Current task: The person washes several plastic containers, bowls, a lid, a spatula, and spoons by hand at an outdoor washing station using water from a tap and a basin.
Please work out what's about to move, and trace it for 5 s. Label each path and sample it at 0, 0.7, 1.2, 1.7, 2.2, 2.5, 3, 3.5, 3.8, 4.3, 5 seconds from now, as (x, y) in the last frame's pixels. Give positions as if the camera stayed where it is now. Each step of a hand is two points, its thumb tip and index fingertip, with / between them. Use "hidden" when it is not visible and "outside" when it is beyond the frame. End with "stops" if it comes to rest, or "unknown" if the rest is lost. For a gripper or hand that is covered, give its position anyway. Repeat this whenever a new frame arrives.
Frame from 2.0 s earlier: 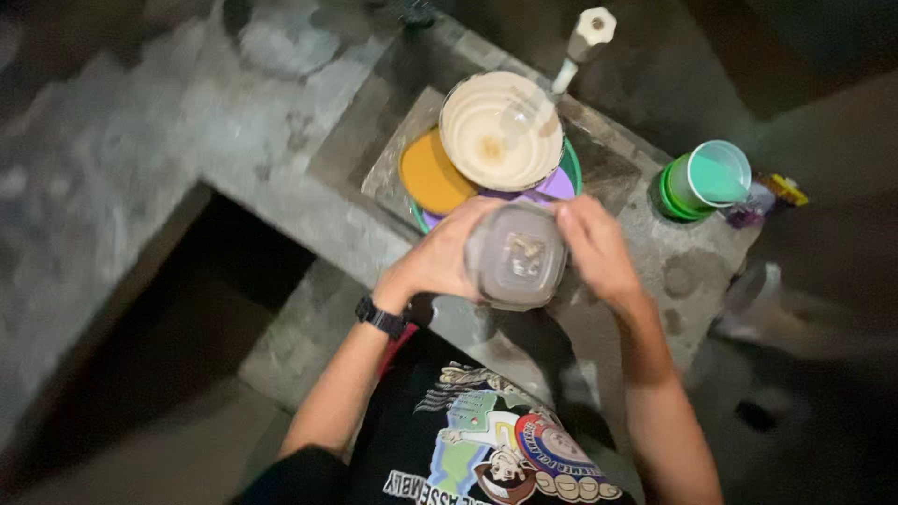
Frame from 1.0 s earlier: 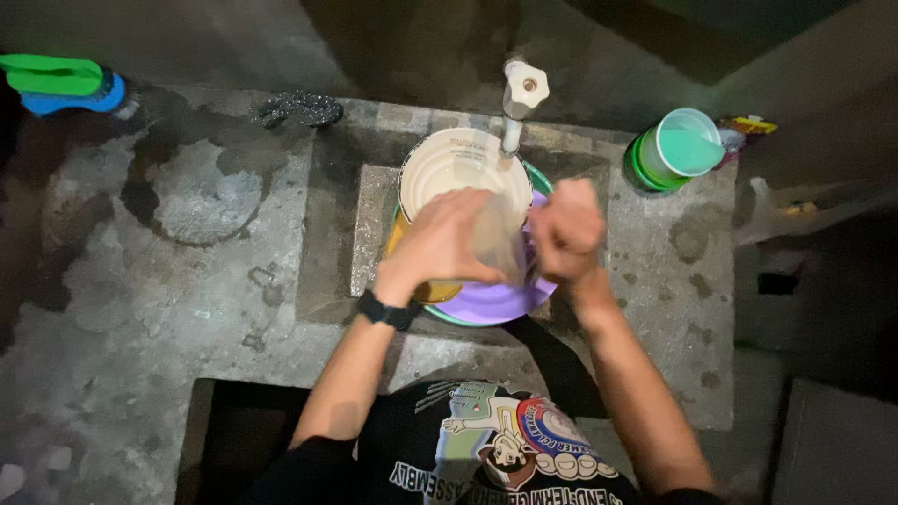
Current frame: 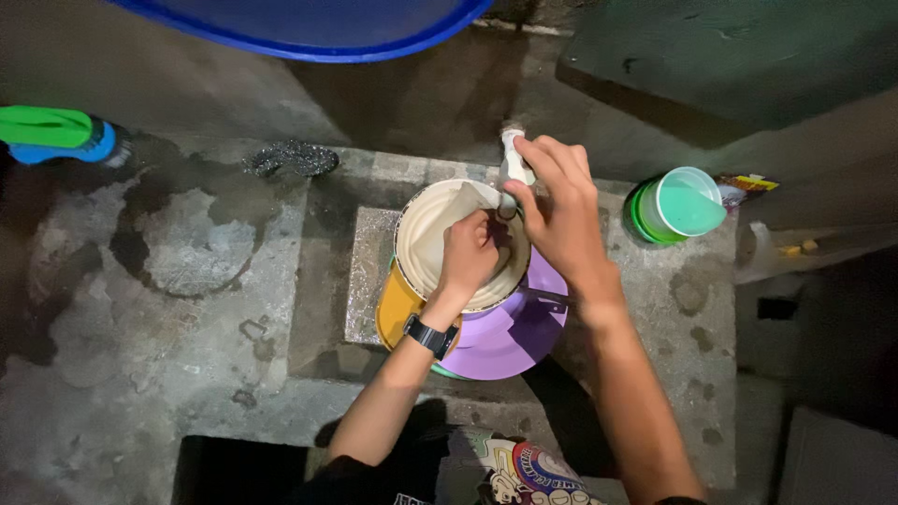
clear square plastic container: (455, 224) (489, 239) (494, 254) (493, 238) (499, 235) (506, 229) (499, 236) (513, 236) (504, 235) (504, 241) (498, 231)
left hand: (491, 236)/(492, 232) (499, 272)/(480, 190) (486, 272)/(491, 211) (490, 280)/(483, 195) (489, 284)/(471, 196) (492, 282)/(466, 198) (497, 279)/(479, 203) (505, 271)/(485, 200) (489, 272)/(491, 203) (488, 283)/(491, 207) (481, 280)/(479, 195)
right hand: (507, 183)/(518, 140) (513, 216)/(508, 208) (492, 232)/(488, 221) (487, 281)/(494, 273) (521, 281)/(500, 260) (508, 271)/(497, 250) (494, 229)/(493, 222) (481, 228)/(476, 233) (512, 260)/(502, 257) (478, 259)/(470, 237) (492, 222)/(488, 221)

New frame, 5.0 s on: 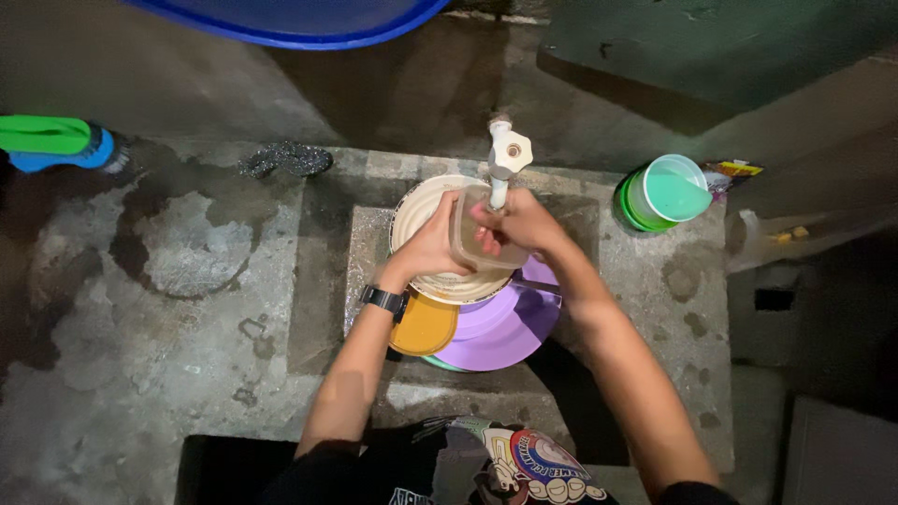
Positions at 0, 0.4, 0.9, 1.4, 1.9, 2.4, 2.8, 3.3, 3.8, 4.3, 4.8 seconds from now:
clear square plastic container: (490, 227) (494, 237) (500, 238) (485, 232) (465, 256) (470, 252) (469, 222) (470, 230) (475, 230) (488, 239) (474, 232)
left hand: (473, 275)/(470, 192) (484, 287)/(472, 194) (509, 279)/(495, 190) (485, 270)/(464, 187) (450, 207)/(465, 200) (448, 209)/(467, 214) (480, 257)/(456, 183) (471, 265)/(464, 189) (480, 270)/(464, 194) (478, 277)/(485, 201) (474, 273)/(463, 200)
right hand: (483, 219)/(479, 218) (486, 229)/(482, 220) (477, 228)/(480, 210) (521, 223)/(525, 202) (511, 216)/(495, 228) (489, 226)/(496, 201) (497, 254)/(498, 240) (486, 274)/(493, 244) (473, 272)/(480, 258) (480, 282)/(467, 222) (475, 275)/(463, 253)

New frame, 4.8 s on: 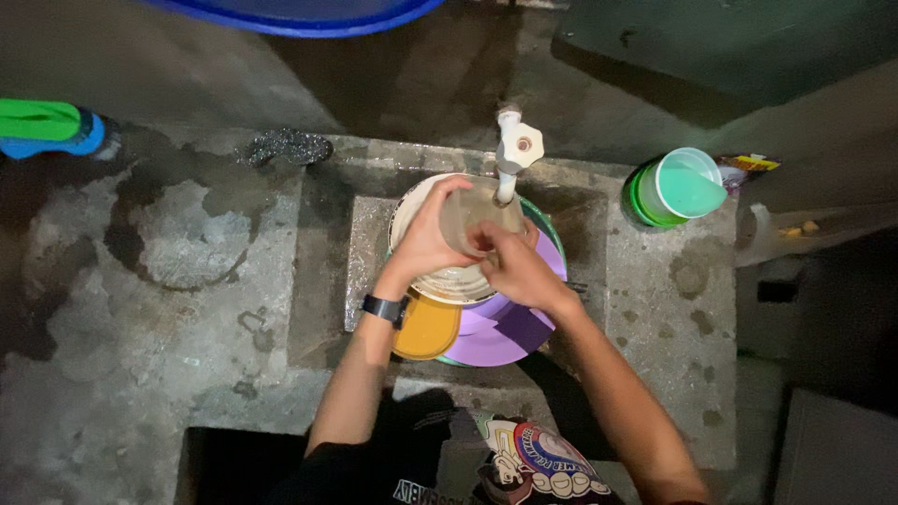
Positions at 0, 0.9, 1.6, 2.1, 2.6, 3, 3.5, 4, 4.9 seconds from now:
clear square plastic container: (481, 219) (502, 234) (475, 255) (413, 262) (224, 201) (231, 195) stops
clear square snap lid: (449, 220) (449, 220) (449, 220) (449, 220) (449, 220) (451, 231) (486, 247) (486, 237) (516, 205)
left hand: (481, 261)/(471, 185) (494, 278)/(490, 200) (474, 215)/(467, 220) (413, 258)/(384, 206) (273, 241)/(219, 225) (356, 263)/(321, 234) (477, 238)/(468, 237) (480, 206)/(472, 196) (521, 218)/(512, 197)
right hand: (481, 263)/(470, 240) (464, 247)/(458, 239) (517, 222)/(505, 230) (456, 238)/(450, 221) (293, 221)/(270, 213) (422, 214)/(417, 190) (500, 241)/(498, 236) (507, 207)/(501, 202) (537, 208)/(532, 218)

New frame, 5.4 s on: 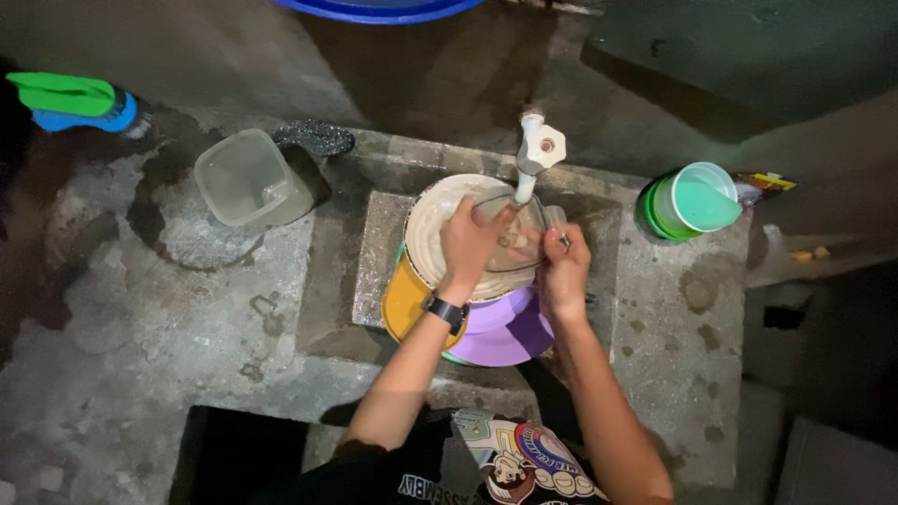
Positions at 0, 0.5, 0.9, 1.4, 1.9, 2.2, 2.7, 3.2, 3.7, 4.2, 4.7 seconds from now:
clear square snap lid: (511, 231) (499, 238) (493, 227) (496, 231) (469, 243) (374, 209) (247, 188) (257, 180) stops
cream enamel bowl: (470, 238) (470, 238) (470, 238) (470, 238) (470, 238) (470, 238) (470, 238) (470, 238) (494, 234) (476, 237) (474, 237)
left hand: (508, 210)/(480, 208) (450, 216)/(476, 234) (451, 199)/(468, 191) (472, 215)/(480, 200) (443, 215)/(465, 216) (339, 222)/(354, 189) (270, 229)/(218, 220) (416, 233)/(383, 209) (444, 248)/(429, 230) (430, 254)/(421, 235) (414, 231)/(456, 223)
right hand: (555, 228)/(550, 234) (533, 218)/(521, 223) (521, 272)/(495, 247) (495, 232)/(507, 199) (487, 264)/(486, 238) (428, 229)/(407, 209) (312, 228)/(276, 215) (468, 245)/(470, 216) (449, 244)/(460, 214) (525, 243)/(538, 218) (532, 236)/(534, 217)

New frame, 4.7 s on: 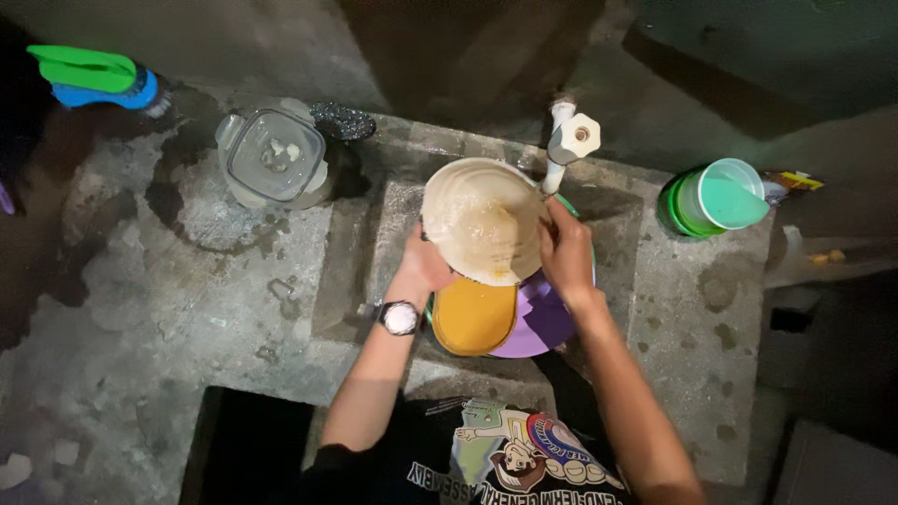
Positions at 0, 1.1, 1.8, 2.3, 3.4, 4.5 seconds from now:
cream enamel bowl: (485, 222) (527, 222) (495, 261) (508, 247) (473, 223) (268, 287)
yellow oval ice cream tub lid: (474, 306) (474, 306) (474, 306) (474, 306) (474, 306) (451, 283)
left hand: (422, 217)/(465, 210) (484, 199)/(475, 173) (449, 197)/(460, 193) (430, 214)/(458, 214) (512, 270)/(452, 215) (275, 352)/(223, 374)
right hand: (543, 224)/(546, 204) (594, 229)/(572, 223) (564, 225)/(544, 225) (540, 262)/(553, 281) (473, 304)/(476, 272) (421, 281)/(399, 258)

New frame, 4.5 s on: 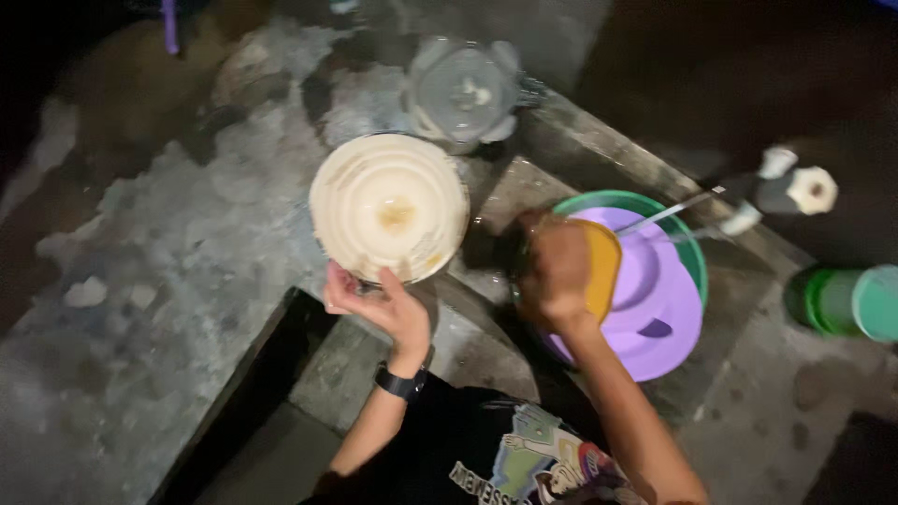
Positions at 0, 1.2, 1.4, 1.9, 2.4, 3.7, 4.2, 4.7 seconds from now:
yellow oval ice cream tub lid: (578, 272) (673, 245) (665, 256) (649, 266) (659, 286) (629, 247) (609, 274) (490, 220)
left hand: (379, 270)/(328, 272) (605, 204)/(590, 176) (604, 223)/(608, 222) (582, 232)/(589, 231) (593, 235)/(601, 250) (575, 211)/(585, 206) (542, 212)/(578, 219) (393, 232)/(393, 195)
right hand: (531, 259)/(525, 229) (676, 277)/(702, 261) (686, 260)/(735, 234) (616, 245)/(644, 219) (734, 258)/(733, 248) (700, 261)/(724, 234) (663, 335)/(661, 324) (567, 274)/(568, 267)

